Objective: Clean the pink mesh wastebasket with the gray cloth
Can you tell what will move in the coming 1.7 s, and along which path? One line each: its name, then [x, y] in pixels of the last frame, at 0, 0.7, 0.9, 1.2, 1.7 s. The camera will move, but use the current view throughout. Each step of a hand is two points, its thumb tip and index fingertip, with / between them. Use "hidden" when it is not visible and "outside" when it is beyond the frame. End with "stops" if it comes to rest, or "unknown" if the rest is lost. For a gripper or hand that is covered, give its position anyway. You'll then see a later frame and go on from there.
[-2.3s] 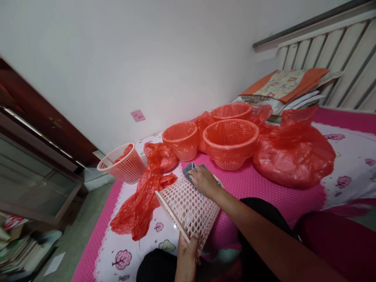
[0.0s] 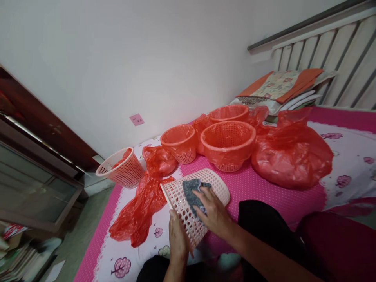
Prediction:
gray cloth: [195, 194] [175, 193] [178, 185] [203, 174] [214, 178]
left hand: [171, 208]/[180, 204] [176, 212]/[178, 206] [175, 209]/[181, 204] [173, 205]/[181, 201] [170, 196]/[181, 192]
right hand: [197, 204]/[191, 191] [177, 202]/[172, 191] [180, 190]/[177, 182] [202, 175]/[200, 169] [215, 179]/[211, 170]

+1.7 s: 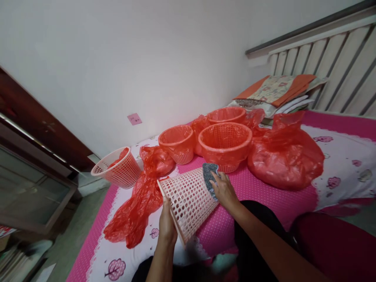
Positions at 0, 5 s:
pink mesh wastebasket: [189, 201] [185, 192]
gray cloth: [211, 179] [206, 187]
right hand: [212, 179]/[208, 171] [210, 196]/[204, 182]

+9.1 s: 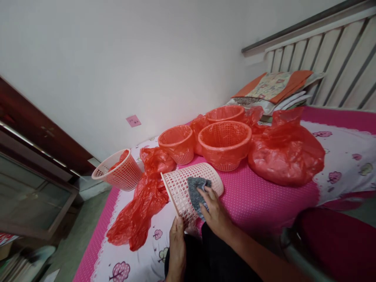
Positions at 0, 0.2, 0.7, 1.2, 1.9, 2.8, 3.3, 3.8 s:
pink mesh wastebasket: [189, 191] [189, 190] [190, 189] [189, 190] [189, 191] [191, 200] stops
gray cloth: [199, 193] [178, 198] [182, 194] [201, 177] [219, 180] [200, 188] [178, 199] [181, 196]
right hand: [202, 203]/[196, 188] [185, 214]/[174, 197] [190, 210]/[178, 193] [206, 189]/[198, 175] [220, 185]/[217, 173] [207, 195]/[198, 181] [182, 218]/[174, 201] [187, 208]/[178, 197]

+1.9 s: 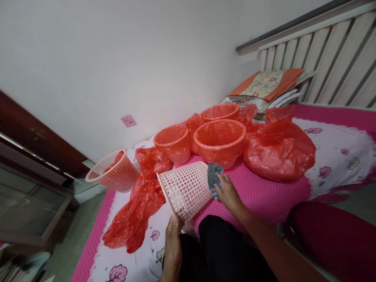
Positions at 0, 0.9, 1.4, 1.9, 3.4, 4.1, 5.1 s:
pink mesh wastebasket: [186, 190] [187, 200] [187, 199] [187, 198] hidden [183, 198] [185, 199]
gray cloth: [215, 179] [196, 188] [174, 199] [177, 196] [215, 182] [212, 184] [171, 205]
right hand: [216, 183]/[213, 172] [203, 194]/[194, 181] [178, 218]/[170, 202] [184, 208]/[174, 197] [219, 189]/[213, 177] [215, 190]/[211, 179] [178, 224]/[164, 208]

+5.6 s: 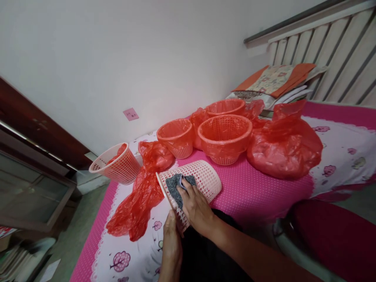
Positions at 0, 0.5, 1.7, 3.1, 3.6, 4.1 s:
pink mesh wastebasket: hidden hidden [187, 192] [187, 193] [197, 193] [194, 193]
gray cloth: [179, 189] [204, 171] [219, 183] [220, 184] [183, 188] [183, 195]
right hand: [187, 201]/[177, 187] [209, 180]/[204, 168] [220, 186]/[217, 175] [221, 181]/[219, 171] [188, 195]/[184, 181] [193, 191]/[185, 187]

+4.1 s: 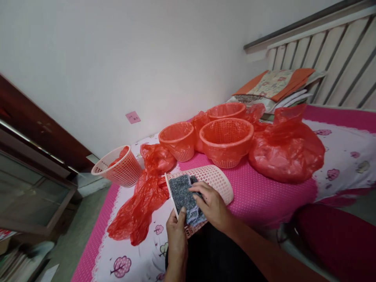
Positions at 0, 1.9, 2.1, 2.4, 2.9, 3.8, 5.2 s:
gray cloth: [185, 198] [221, 192] [216, 206] [213, 212] [215, 222] [220, 237] [228, 239]
left hand: [186, 205]/[187, 205] [188, 219]/[172, 206] unknown
right hand: [196, 194]/[188, 189] [222, 182]/[215, 177] [223, 187]/[216, 182] [230, 194]/[222, 186] [237, 204]/[229, 197] [230, 210]/[224, 204] [224, 208]/[213, 213]

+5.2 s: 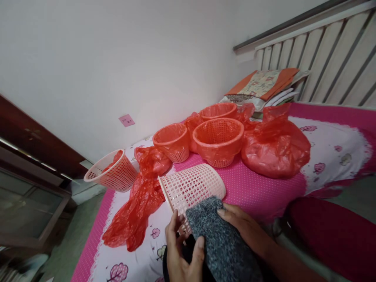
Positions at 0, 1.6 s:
gray cloth: [220, 239] [211, 187]
right hand: [215, 208]/[206, 213] [213, 193]/[210, 184]

